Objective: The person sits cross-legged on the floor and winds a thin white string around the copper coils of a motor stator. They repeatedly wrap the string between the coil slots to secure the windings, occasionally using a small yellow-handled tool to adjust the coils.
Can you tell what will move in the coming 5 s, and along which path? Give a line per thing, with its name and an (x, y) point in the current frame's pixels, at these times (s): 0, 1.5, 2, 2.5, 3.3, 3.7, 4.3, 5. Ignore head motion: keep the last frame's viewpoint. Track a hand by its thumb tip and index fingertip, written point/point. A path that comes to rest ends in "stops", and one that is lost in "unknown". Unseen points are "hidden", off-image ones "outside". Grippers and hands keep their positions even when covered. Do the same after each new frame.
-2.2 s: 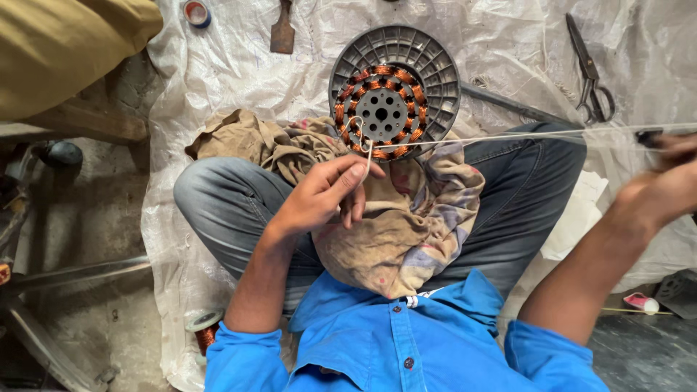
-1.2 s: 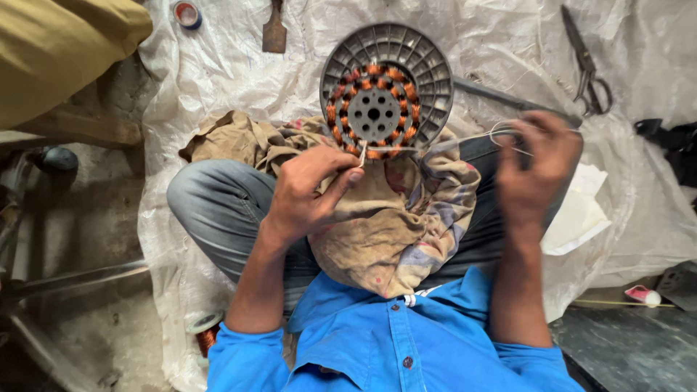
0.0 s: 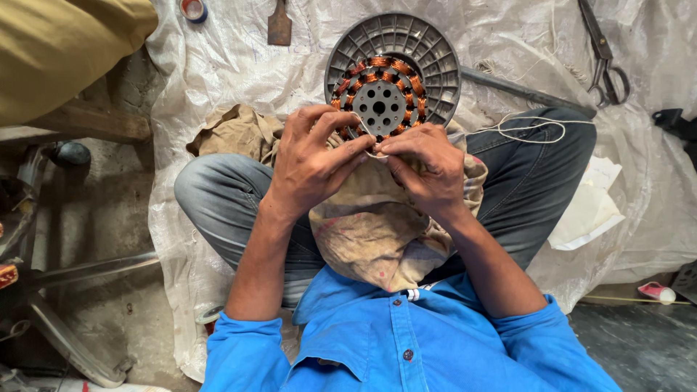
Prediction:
thin white string: (501, 127) (490, 133) (492, 134) (496, 130) (533, 130) (507, 133) (491, 160) (458, 167)
left hand: (363, 158)/(368, 141) (365, 157)/(363, 136) (368, 159)/(366, 133) (368, 164)/(366, 132) (366, 164)/(364, 132) (369, 165)/(364, 132) (367, 163)/(363, 135) (382, 195)/(388, 183)
right hand: (387, 157)/(385, 151) (380, 125)/(389, 124) (374, 116)/(379, 111) (417, 164)/(449, 129) (451, 151)/(470, 120) (377, 149)/(389, 135) (383, 194)/(378, 191) (456, 166)/(458, 158)

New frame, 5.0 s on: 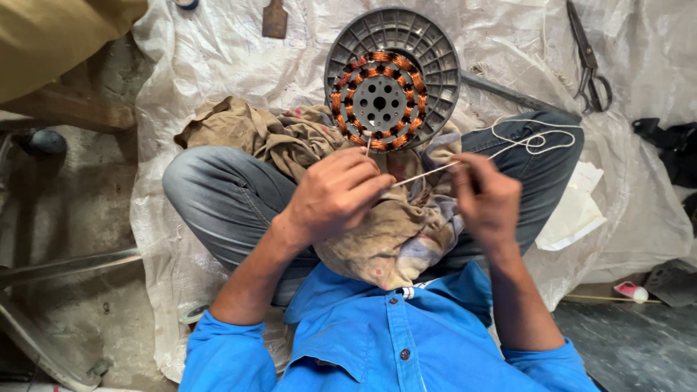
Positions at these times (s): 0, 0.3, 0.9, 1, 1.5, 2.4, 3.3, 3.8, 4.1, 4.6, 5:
thin white string: (457, 164) (460, 165) (426, 180) (426, 169) (277, 155) (332, 156) (349, 243) stops
left hand: (382, 191)/(389, 179) (401, 213)/(397, 200) (384, 214)/(387, 209) (340, 213)/(346, 212) (392, 204)/(381, 169) (379, 232)/(371, 223) (383, 149)/(370, 133) (359, 138)/(353, 125) (379, 154)/(375, 141) (361, 146)/(364, 139) (366, 152)/(371, 138)
right hand: (454, 163)/(456, 156) (540, 129)/(541, 106) (458, 222)/(451, 152) (554, 140)/(534, 106) (402, 238)/(392, 150) (524, 160)/(508, 129) (397, 147)/(395, 136) (418, 123)/(418, 106) (388, 159)/(386, 134) (415, 147)/(423, 134) (392, 164)/(398, 137)

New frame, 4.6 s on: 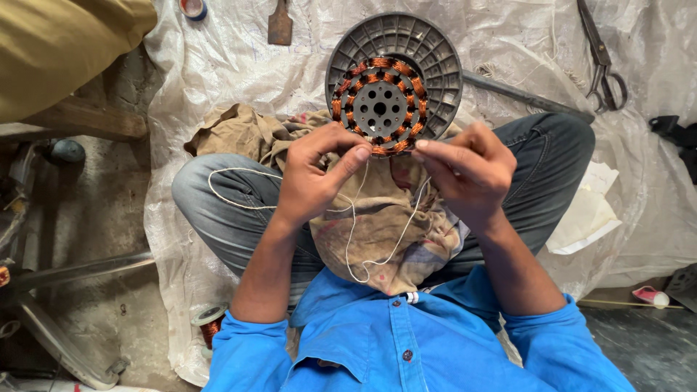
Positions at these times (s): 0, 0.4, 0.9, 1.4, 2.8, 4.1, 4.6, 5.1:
thin white string: (348, 253) (347, 252) (346, 252) (348, 252) (349, 255) (311, 223) (358, 146) (464, 126)
left hand: (363, 154)/(366, 147) (368, 160)/(373, 146) (370, 152)/(369, 138) (367, 141)/(351, 146) (355, 150)/(346, 133) (379, 208)/(387, 203) (349, 166)/(367, 161) (366, 172)/(371, 164)
right hand: (417, 154)/(425, 142) (395, 172)/(400, 145) (413, 150)/(422, 142) (417, 138)/(429, 134) (390, 107)/(395, 103) (442, 196)/(424, 177) (488, 131)/(517, 95) (655, 91)/(689, 67)

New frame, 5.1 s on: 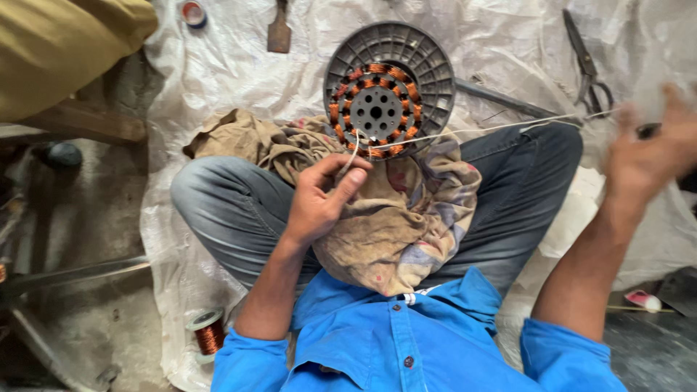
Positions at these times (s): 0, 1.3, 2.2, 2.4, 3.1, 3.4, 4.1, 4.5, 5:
thin white string: (457, 132) (502, 157) (494, 153) (492, 154) (508, 161) (500, 133) (507, 162) stops
left hand: (363, 175)/(369, 168) (392, 96)/(371, 89) (363, 155)/(361, 137) (365, 156)/(362, 134) (368, 167)/(367, 131) (364, 165)/(364, 132) (368, 164)/(373, 132) (374, 165)/(378, 100) (375, 164)/(382, 107)
right hand: (637, 99)/(668, 77) (377, 160)/(383, 152) (375, 124)/(386, 121) (372, 123)/(384, 117) (443, 177)/(445, 175) (566, 116)/(583, 110) (418, 183)/(411, 180) stops

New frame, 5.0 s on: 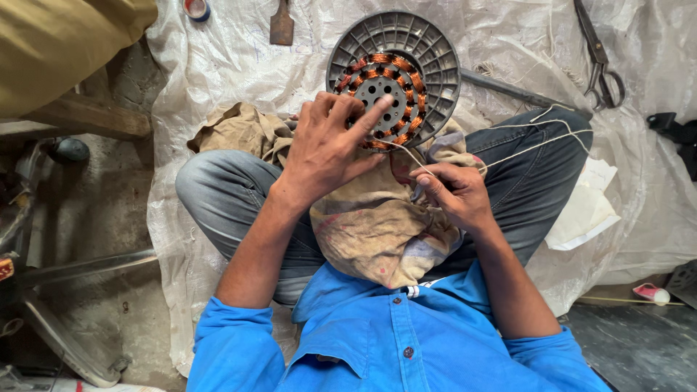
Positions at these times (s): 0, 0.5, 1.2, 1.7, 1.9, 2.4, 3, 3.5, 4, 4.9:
thin white string: (512, 156) (503, 164) (499, 159) (454, 205) (502, 211) (491, 213) (476, 235) stops
motor stator with copper coils: (380, 103) (380, 105) (377, 104) (383, 103) (383, 103) (383, 103) (383, 103) (383, 103) (383, 103) (394, 110)
small yellow-handled screwdriver: hidden hidden hidden hidden hidden hidden (598, 115) (430, 176) (445, 163) (452, 152)
left hand: (380, 157)/(387, 100) (367, 158)/(371, 130) (365, 155)/(366, 130) (399, 241)/(407, 227) (412, 286)/(394, 272) (406, 281)/(388, 271) (357, 207)/(352, 188) (425, 201)/(417, 192) (370, 163)/(394, 82) (422, 156)/(399, 116)
right hand: (423, 178)/(415, 174) (397, 215)/(385, 201) (386, 212)/(373, 194) (474, 166)/(474, 155) (547, 85)/(555, 83) (550, 148)/(555, 135) (613, 93)/(609, 92) (441, 163)/(432, 129) (429, 162)/(429, 139) (444, 171)/(435, 147)

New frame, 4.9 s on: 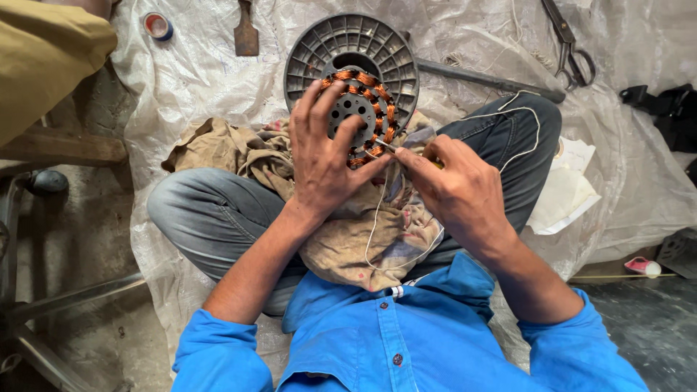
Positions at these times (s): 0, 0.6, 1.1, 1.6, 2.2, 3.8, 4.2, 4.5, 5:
thin white string: (433, 243) (433, 243) (433, 243) (433, 243) (433, 243) (433, 243) (433, 243) (433, 243) (458, 205)
motor stator with copper coils: (352, 118) (349, 119) (347, 117) (349, 121) (350, 119) (338, 108) stops
small yellow-handled screwdriver: (412, 155) (409, 161) (401, 157) (408, 157) (398, 156) (439, 99) stops
left hand: (390, 158)/(361, 122) (385, 162)/(368, 137) (383, 159)/(370, 129) (382, 163)/(372, 123) (382, 160)/(372, 120) (620, 346)/(690, 367) (509, 313)/(524, 301) (450, 257)/(442, 237) (450, 244)/(441, 235)
right hand: (411, 173)/(397, 150) (395, 168)/(398, 148) (392, 163)/(393, 143) (395, 166)/(394, 147) (384, 163)/(397, 166) unknown

